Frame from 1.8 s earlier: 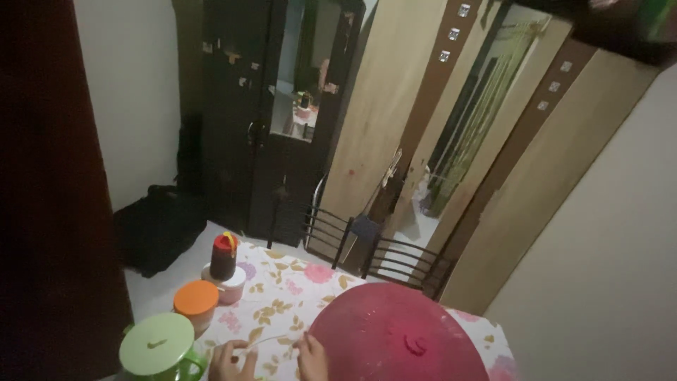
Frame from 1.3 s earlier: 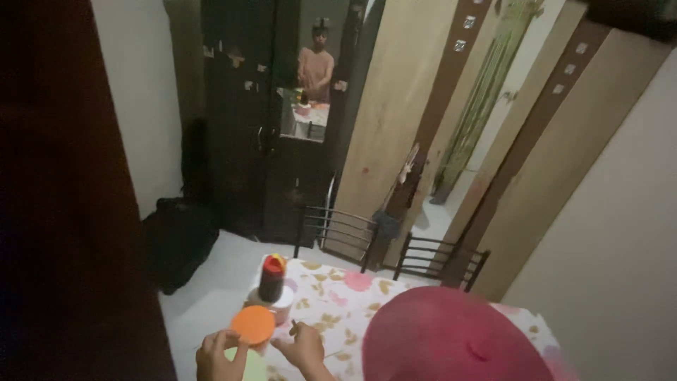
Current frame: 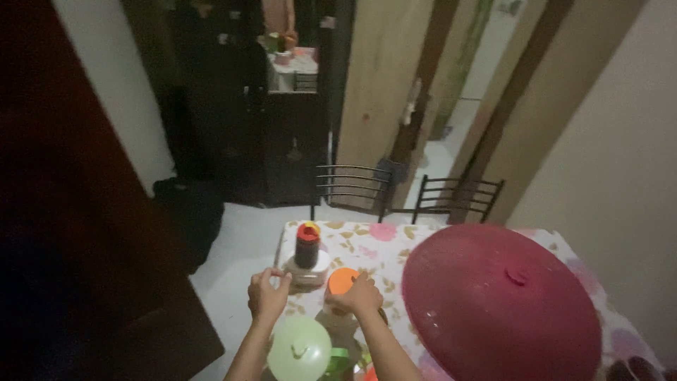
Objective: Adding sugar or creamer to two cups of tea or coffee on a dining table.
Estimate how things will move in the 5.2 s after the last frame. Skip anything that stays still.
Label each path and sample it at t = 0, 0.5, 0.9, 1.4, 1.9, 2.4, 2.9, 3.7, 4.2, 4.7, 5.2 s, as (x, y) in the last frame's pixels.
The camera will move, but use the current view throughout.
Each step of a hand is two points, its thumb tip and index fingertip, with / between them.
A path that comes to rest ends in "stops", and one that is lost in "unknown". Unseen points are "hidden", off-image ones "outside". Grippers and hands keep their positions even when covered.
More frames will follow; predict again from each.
translucent plastic sugar jar: (343, 300) (450, 336) outside outside outside outside outside outside (667, 360) outside outside
orange jar lid: (344, 282) (470, 317) outside outside outside outside outside outside outside outside outside
left hand: (289, 279)/(282, 282) (396, 287)/(386, 284) outside/(538, 343) outside (653, 347)/outside (658, 338)/outside (638, 341)/(660, 358) (586, 330)/(601, 336) (581, 333)/(599, 343) (606, 338)/(623, 348) (625, 346)/(638, 350)
right hand: (327, 301)/(361, 279) (428, 321)/(463, 308) outside outside outside outside outside outside outside outside outside

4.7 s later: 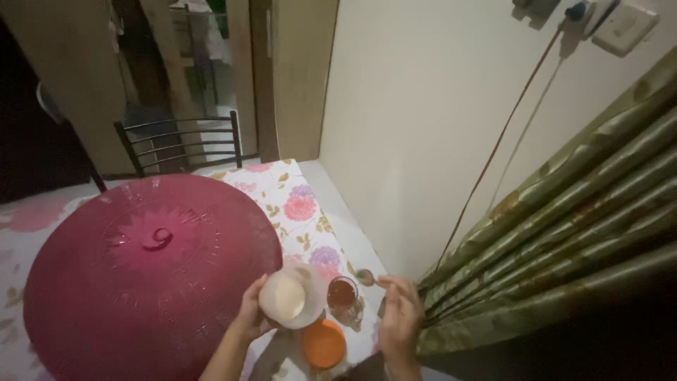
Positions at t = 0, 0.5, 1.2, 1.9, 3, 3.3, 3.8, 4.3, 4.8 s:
translucent plastic sugar jar: (291, 297) (303, 300) (310, 294) (300, 282) (309, 293) (312, 289) (317, 283) (314, 282) (298, 274)
metal teaspoon: (376, 280) (326, 296) (338, 295) (364, 288) (336, 287) (330, 289) (336, 293) (345, 285) (362, 282)
left hand: (263, 277)/(289, 279) (279, 280)/(298, 277) (281, 277)/(299, 278) (271, 269)/(288, 265) (282, 272)/(296, 278) (284, 270)/(299, 277) (291, 272)/(303, 270) (286, 272)/(300, 275) (265, 269)/(280, 265)
right hand: (390, 288)/(376, 284) (331, 302)/(330, 299) (351, 294)/(341, 294) (385, 288)/(376, 286) (352, 295)/(349, 293) (338, 293)/(334, 291) (349, 291)/(340, 290) (363, 284)/(353, 282) (383, 281)/(365, 288)

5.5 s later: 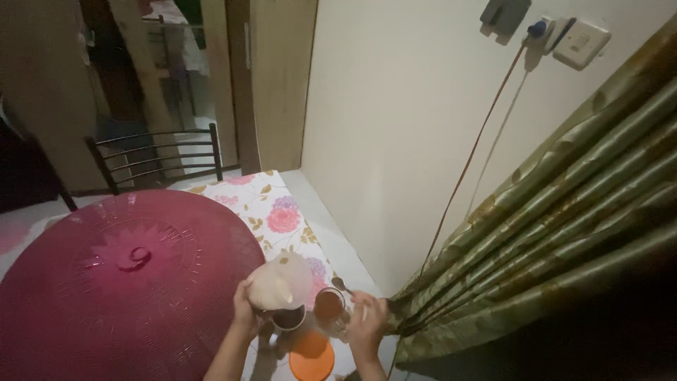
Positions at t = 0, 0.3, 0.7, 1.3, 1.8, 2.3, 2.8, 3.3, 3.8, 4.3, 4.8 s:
translucent plastic sugar jar: (278, 285) (287, 296) (279, 294) (268, 297) (260, 305) (255, 308) (248, 310) (260, 305) (263, 302) (258, 303) (252, 304)
metal teaspoon: (347, 290) (307, 289) (297, 299) (298, 291) (312, 284) (312, 296) (305, 293) (277, 301) (288, 300) (298, 287) (315, 287)
left hand: (248, 280)/(263, 277) (254, 287)/(272, 281) (246, 290)/(262, 284) (233, 299)/(248, 292) (225, 309)/(239, 302) (221, 312)/(238, 298) (212, 315)/(231, 303) (224, 306)/(241, 298) (228, 304)/(240, 295) (223, 308)/(240, 297) (216, 310)/(233, 302)
right hand: (358, 300)/(352, 297) (318, 293)/(317, 293) (308, 295)/(305, 299) (316, 286)/(304, 292) (330, 280)/(321, 282) (327, 292)/(321, 294) (318, 292)/(308, 296) (285, 303)/(284, 300) (301, 294)/(296, 302) (317, 281)/(312, 288) (331, 281)/(325, 287)

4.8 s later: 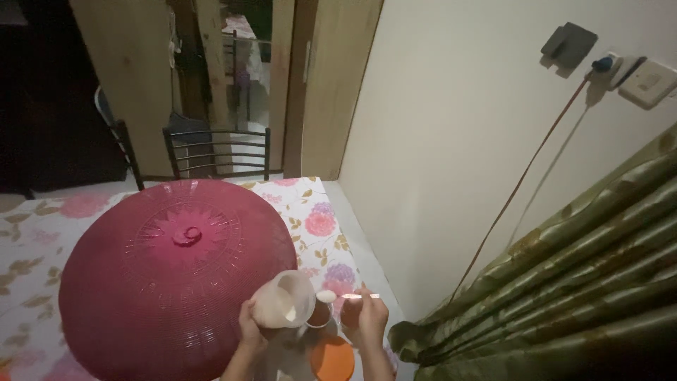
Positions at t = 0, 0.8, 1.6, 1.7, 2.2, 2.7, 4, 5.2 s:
translucent plastic sugar jar: (282, 302) (290, 301) (294, 301) (292, 301) (284, 296) (281, 297) (302, 302) (288, 295)
metal teaspoon: (347, 296) (347, 288) (323, 306) (323, 304) (343, 295) (337, 311) (331, 307) (352, 287)
left hand: (250, 302)/(265, 297) (259, 299)/(272, 295) (263, 297)/(277, 285) (260, 297)/(274, 288) (254, 297)/(269, 288) (249, 297)/(267, 288) (271, 294)/(287, 288) (257, 292)/(271, 284)
right hand: (364, 293)/(357, 298) (372, 292)/(364, 290) (335, 304)/(325, 304) (337, 300)/(326, 307) (364, 294)/(355, 295) (346, 306)/(343, 309) (348, 303)/(341, 305) (371, 296)/(366, 292)

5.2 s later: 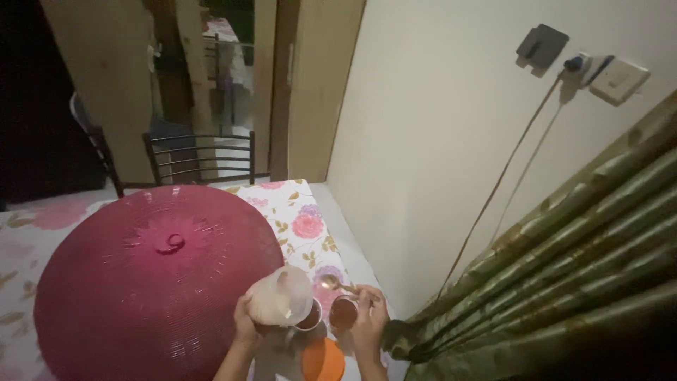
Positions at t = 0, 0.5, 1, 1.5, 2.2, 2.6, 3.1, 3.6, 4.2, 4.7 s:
translucent plastic sugar jar: (279, 297) (315, 307) (316, 305) (307, 297) (292, 293) (291, 294) (299, 295) (288, 298) (297, 309) (301, 312)
orange jar lid: (323, 361) (323, 361) (323, 361) (323, 361) (323, 361) (323, 361) (323, 357) (315, 358) (334, 301) (330, 302)
metal teaspoon: (343, 286) (335, 308) (346, 309) (368, 305) (354, 313) (360, 314) (360, 313) (360, 313) hidden hidden
left hand: (249, 296)/(262, 287) (286, 294)/(303, 292) (287, 295)/(303, 292) (276, 293)/(290, 290) (260, 292)/(278, 282) (259, 294)/(277, 284) (268, 293)/(285, 281) (255, 296)/(275, 285) (274, 302)/(293, 298) (282, 305)/(295, 301)
right hand: (362, 294)/(357, 291) (347, 311)/(345, 304) (363, 306)/(354, 304) (390, 306)/(378, 308) (357, 314)/(357, 312) (363, 312)/(364, 313) (326, 344)/(338, 322) (314, 371)/(317, 367) (321, 331)/(336, 272) (322, 331)/(335, 276)

